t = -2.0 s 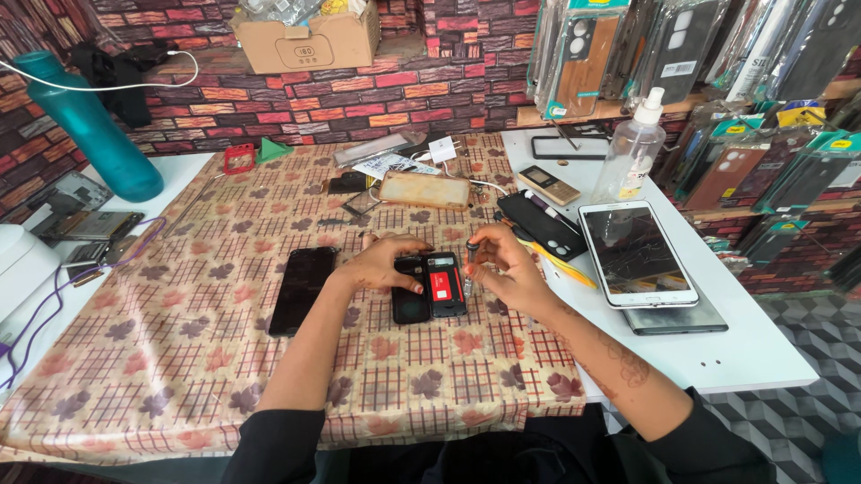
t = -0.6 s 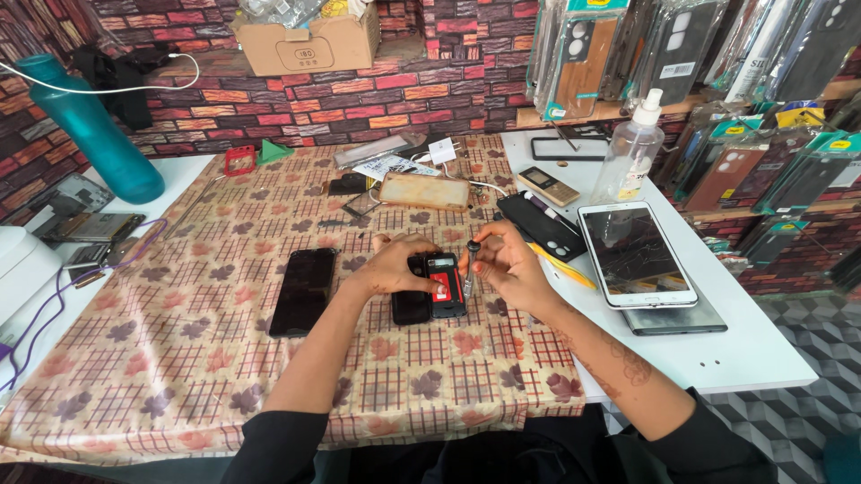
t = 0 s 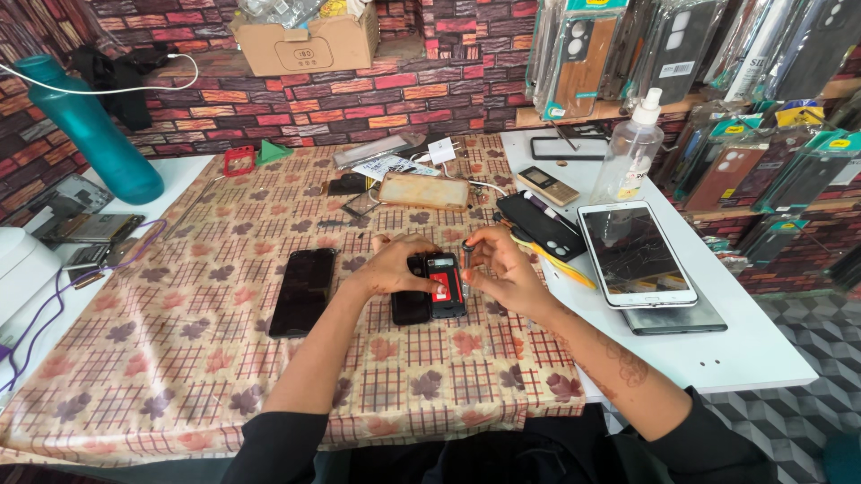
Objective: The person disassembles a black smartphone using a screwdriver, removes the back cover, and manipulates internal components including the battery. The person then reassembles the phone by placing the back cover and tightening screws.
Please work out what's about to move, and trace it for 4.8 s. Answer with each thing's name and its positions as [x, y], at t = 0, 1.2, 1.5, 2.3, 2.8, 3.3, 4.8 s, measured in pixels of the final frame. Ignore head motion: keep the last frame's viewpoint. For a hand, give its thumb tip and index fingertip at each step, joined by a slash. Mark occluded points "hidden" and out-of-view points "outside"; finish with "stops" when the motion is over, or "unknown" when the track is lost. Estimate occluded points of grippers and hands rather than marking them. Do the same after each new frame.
left hand: [437, 296]/[436, 254] [449, 308]/[454, 265] stops

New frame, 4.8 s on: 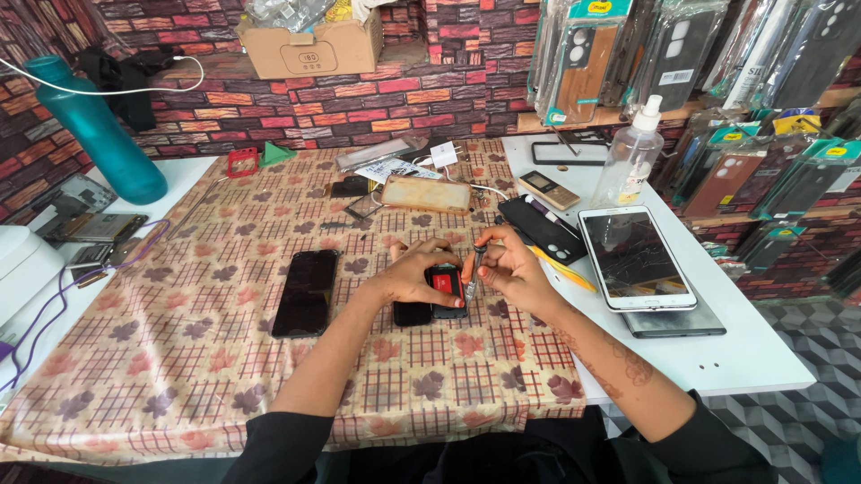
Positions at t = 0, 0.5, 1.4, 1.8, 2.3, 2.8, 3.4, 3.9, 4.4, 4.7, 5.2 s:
small silver screwdriver: [475, 272] [476, 272] [473, 271] [477, 268] [476, 267] [481, 264] [461, 278] [453, 279] [446, 280] stops
open black phone with red battery: [447, 288] [447, 287] [447, 287] [447, 288] [448, 288] [449, 288] [454, 286] [449, 304] stops
left hand: [453, 312]/[458, 263] [455, 313]/[458, 263] [454, 311]/[459, 264] [455, 311]/[458, 265] [455, 311]/[458, 267] [456, 311]/[459, 267] [463, 302]/[464, 258] [447, 304]/[462, 265] [451, 302]/[459, 250] [455, 303]/[438, 284] [451, 303]/[459, 256]
right hand: [475, 269]/[478, 243] [476, 273]/[483, 243] [472, 272]/[478, 242] [483, 260]/[486, 231] [481, 258]/[483, 233] [488, 252]/[492, 233] [471, 271]/[478, 252] [437, 303]/[438, 281] [447, 280]/[443, 255] [443, 285]/[444, 253] [442, 286]/[441, 256]

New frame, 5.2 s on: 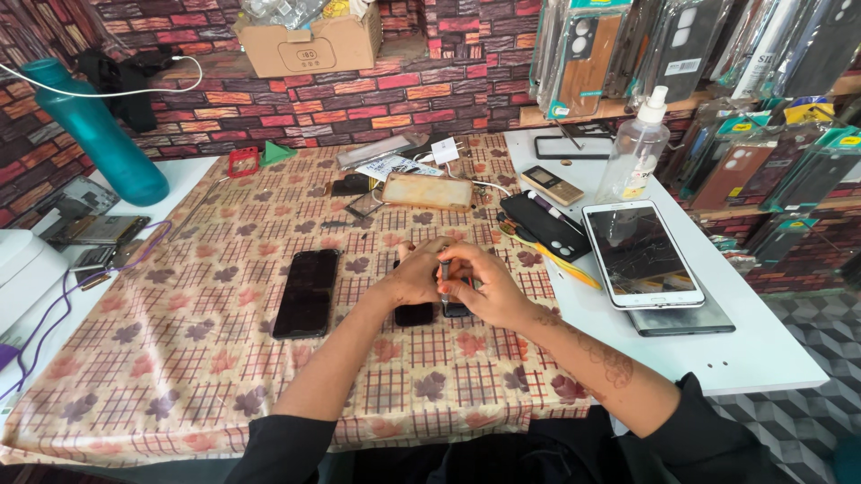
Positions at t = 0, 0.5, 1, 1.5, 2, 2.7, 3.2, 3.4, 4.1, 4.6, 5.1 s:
small silver screwdriver: [445, 282] [440, 281] [443, 284] [445, 281] [444, 282] [445, 279] [449, 276] [457, 270] [481, 253] [484, 246] [496, 251]
open black phone with red battery: [455, 301] [452, 303] [453, 302] [454, 301] [453, 298] [456, 298] [459, 295] [459, 291] [454, 273] [446, 259] [441, 259]
left hand: [452, 302]/[459, 254] [444, 296]/[456, 255] [449, 299]/[456, 253] [446, 298]/[454, 259] [451, 302]/[458, 254] [450, 303]/[455, 254] [463, 305]/[463, 267] [461, 302]/[463, 264] [455, 286]/[454, 255] [450, 268]/[439, 244] [457, 286]/[439, 250]
right hand: [440, 286]/[439, 256] [438, 285]/[439, 256] [440, 282]/[440, 258] [438, 282]/[441, 252] [438, 283]/[441, 256] [440, 281]/[443, 252] [456, 270]/[457, 246] [461, 262]/[467, 238] [484, 244]/[490, 225] [486, 237]/[502, 215] [498, 247]/[508, 227]

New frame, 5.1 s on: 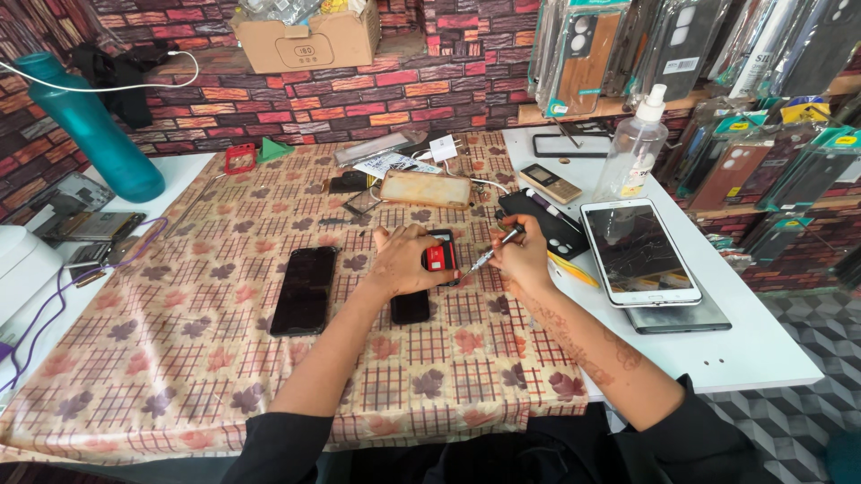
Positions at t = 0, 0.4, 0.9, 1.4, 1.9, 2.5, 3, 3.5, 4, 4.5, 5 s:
small silver screwdriver: [494, 249] [489, 250] [480, 265] [485, 244] [485, 242] [475, 240] [480, 255] stops
open black phone with red battery: [439, 257] [436, 255] [435, 248] [433, 239] [432, 238] [429, 233] [438, 239] stops
left hand: [455, 283]/[437, 247] [444, 293]/[433, 248] [447, 268]/[432, 240] [435, 249]/[428, 232] [434, 246]/[427, 232] [428, 243]/[423, 228] [440, 267]/[438, 234] [442, 267]/[437, 236] [447, 268]/[442, 235] [444, 279]/[431, 254] [442, 274]/[433, 239]
right hand: [496, 245]/[506, 224] [488, 246]/[504, 235] [485, 263]/[491, 273] [491, 244]/[489, 247] [491, 243]/[490, 245] [475, 242]/[472, 232] [478, 263]/[473, 255] [477, 268]/[474, 259] [477, 270]/[474, 259] [477, 270]/[476, 260] [470, 267]/[471, 258]

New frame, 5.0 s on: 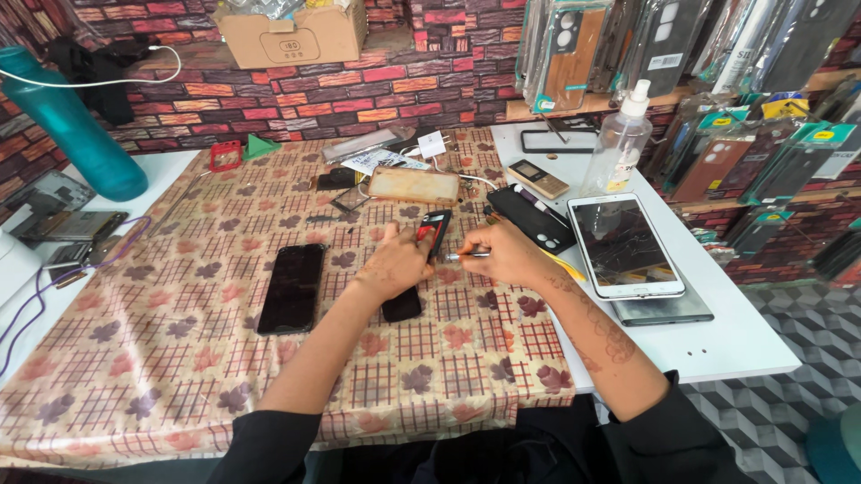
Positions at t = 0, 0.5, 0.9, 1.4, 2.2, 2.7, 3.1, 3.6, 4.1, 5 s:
left hand: [433, 271]/[424, 236] [422, 264]/[418, 226] [425, 268]/[421, 228] [426, 269]/[420, 231] [420, 260]/[415, 227] [418, 259]/[414, 227] [420, 261]/[415, 229] [426, 270]/[422, 234] stops

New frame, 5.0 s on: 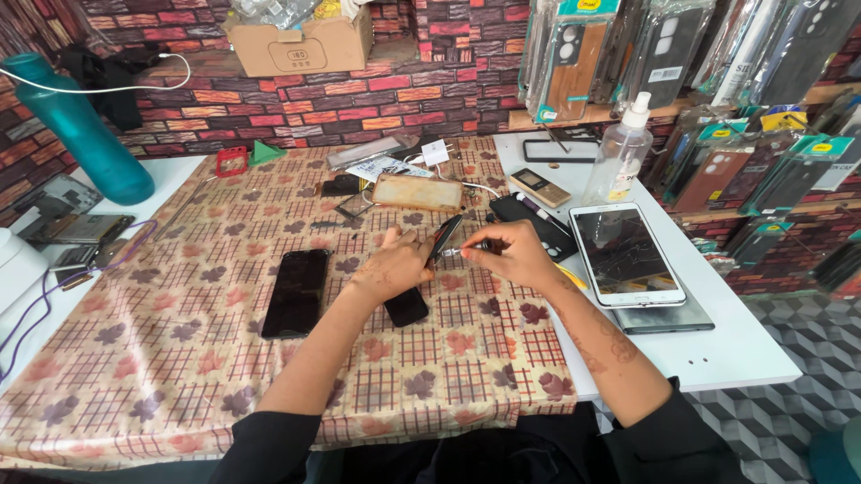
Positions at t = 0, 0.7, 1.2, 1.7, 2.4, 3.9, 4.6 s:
small silver screwdriver: [467, 250] [485, 217] [473, 239] [446, 247] [475, 258] [470, 263] [470, 249]
open black phone with red battery: [444, 241] [466, 243] [459, 265] [455, 279] stops
small black phone back cover: [405, 307] [405, 307] [400, 295] [393, 298] [393, 320] stops
left hand: [432, 276]/[428, 240] [438, 270]/[438, 252] [398, 268]/[393, 247] [398, 267]/[400, 256] [451, 319]/[452, 253] [452, 318]/[452, 255] [458, 313]/[464, 267]
right hand: [466, 255]/[466, 247] [501, 206]/[491, 208] [474, 249]/[472, 233] [456, 267]/[448, 248] [467, 252]/[487, 257] [471, 255]/[460, 238] [470, 258]/[467, 237]

